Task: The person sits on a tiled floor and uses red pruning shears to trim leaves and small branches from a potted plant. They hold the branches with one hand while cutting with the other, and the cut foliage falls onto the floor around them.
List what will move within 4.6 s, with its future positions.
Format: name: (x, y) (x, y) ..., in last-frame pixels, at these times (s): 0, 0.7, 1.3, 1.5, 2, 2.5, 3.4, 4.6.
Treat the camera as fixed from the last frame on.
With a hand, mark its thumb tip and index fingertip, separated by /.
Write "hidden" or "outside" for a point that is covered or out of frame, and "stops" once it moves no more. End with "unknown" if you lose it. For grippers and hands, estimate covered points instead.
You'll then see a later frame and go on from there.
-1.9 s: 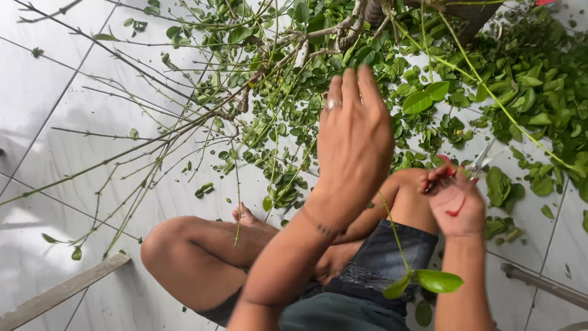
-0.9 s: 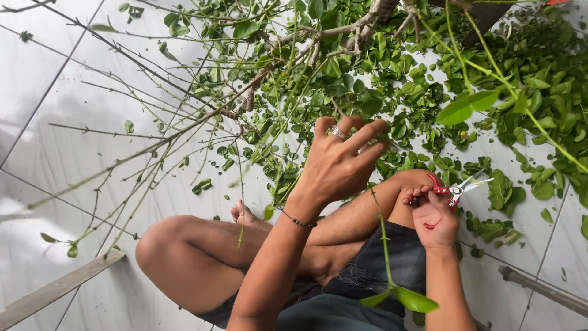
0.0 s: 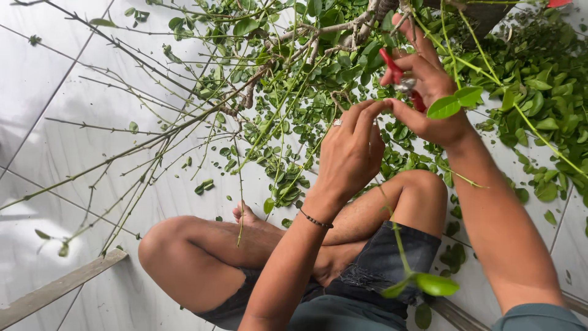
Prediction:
red pruning shears: (404, 83) (438, 121) (427, 106) (434, 106) (420, 102) (412, 111) (423, 98) (395, 111)
left hand: (374, 130)/(383, 105) (401, 134)/(391, 115) (382, 131)/(389, 126) (379, 132)/(387, 128) (379, 132)/(384, 131) (377, 131)/(384, 132) (379, 133)/(385, 129) (375, 130)/(383, 130)
right hand: (390, 98)/(387, 79) (429, 125)/(425, 107) (444, 102)/(449, 90) (447, 100)/(453, 90) (421, 99)/(432, 93) (414, 111)/(422, 106) (431, 100)/(440, 88) (389, 118)/(393, 119)

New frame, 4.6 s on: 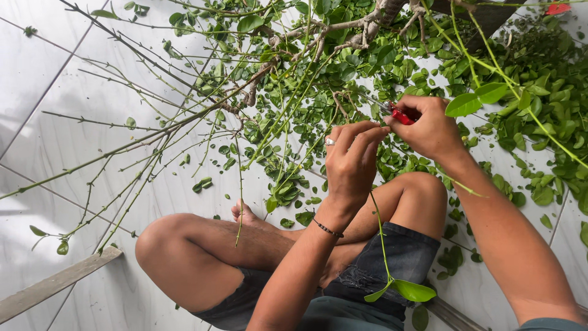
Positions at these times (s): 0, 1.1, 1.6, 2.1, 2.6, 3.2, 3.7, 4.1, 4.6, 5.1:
red pruning shears: (396, 112) (428, 126) (428, 122) (452, 128) (427, 133) (454, 139) (448, 135) (442, 129) (427, 125) (426, 123)
left hand: (377, 130)/(386, 130) (383, 132)/(382, 129) (382, 133)/(384, 130) (374, 132)/(378, 124) (369, 130)/(374, 122) (369, 131)/(373, 125) (369, 132)/(372, 126) (372, 132)/(376, 127) (382, 111)/(375, 76) (377, 82)/(384, 77)
right hand: (390, 120)/(394, 120) (426, 129)/(436, 129) (470, 127)/(463, 125) (467, 123)/(471, 117) (428, 133)/(435, 122) (478, 130)/(472, 121) (481, 123)/(473, 130) (487, 128)/(474, 115) (417, 127)/(410, 135) (418, 119)/(408, 133)

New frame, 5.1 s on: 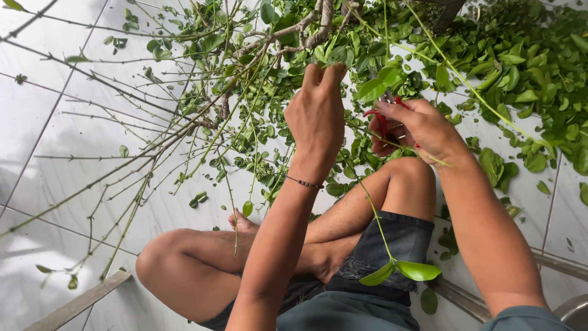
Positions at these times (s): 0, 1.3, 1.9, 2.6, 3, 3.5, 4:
red pruning shears: (387, 108) (390, 110) (393, 113) (394, 121) (390, 130) (379, 107) (356, 79)
left hand: (333, 76)/(339, 70) (337, 79)/(343, 73) (335, 80)/(342, 72) (333, 81)/(340, 70) (303, 138)/(314, 130) (285, 119)/(286, 92) (287, 95)/(283, 70)
right hand: (378, 105)/(373, 120) (375, 110)/(372, 134) (381, 112)/(376, 141) (391, 114)/(381, 142) (381, 131)/(380, 141) (374, 111)/(381, 103) (377, 87)/(374, 78)

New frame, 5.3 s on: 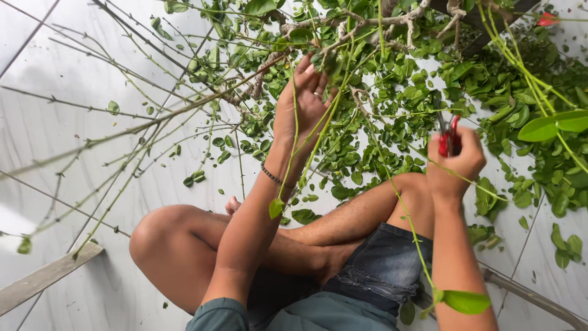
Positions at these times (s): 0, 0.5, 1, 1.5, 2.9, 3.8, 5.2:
red pruning shears: (447, 136) (420, 182) (450, 198) (399, 113) (367, 79) (403, 209) (329, 114)
left hand: (313, 72)/(315, 54) (302, 74)/(305, 54) (303, 99)/(302, 67) (301, 113)/(309, 73) (303, 113)/(309, 70) (304, 125)/(299, 106) (308, 124)/(291, 98)
right hand: (437, 136)/(447, 132) (417, 185)/(423, 179) (439, 204)/(440, 191) (418, 128)/(439, 115) (393, 93)/(407, 77) (396, 207)/(404, 206) (316, 110)/(331, 108)

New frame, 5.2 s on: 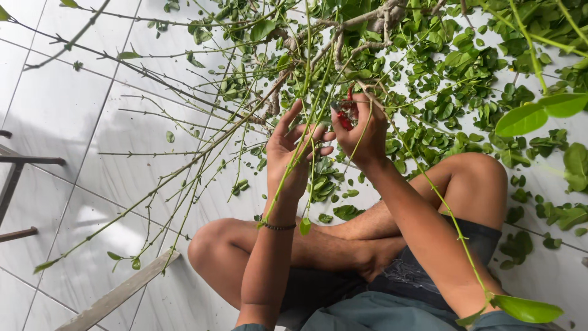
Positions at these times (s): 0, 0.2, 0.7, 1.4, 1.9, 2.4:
red pruning shears: (345, 111) (342, 111) (351, 104) (350, 97) (352, 88) (320, 107)
left hand: (319, 129)/(302, 105) (319, 129)/(303, 105) (324, 130)/(303, 110) (324, 129)/(310, 110) (328, 129)/(315, 111) (332, 126)/(319, 109)
right hand: (332, 111)/(347, 104) (333, 112)/(348, 106) (347, 100)/(358, 94) (347, 93)/(357, 90) (352, 81)/(357, 78) (314, 110)/(319, 109)

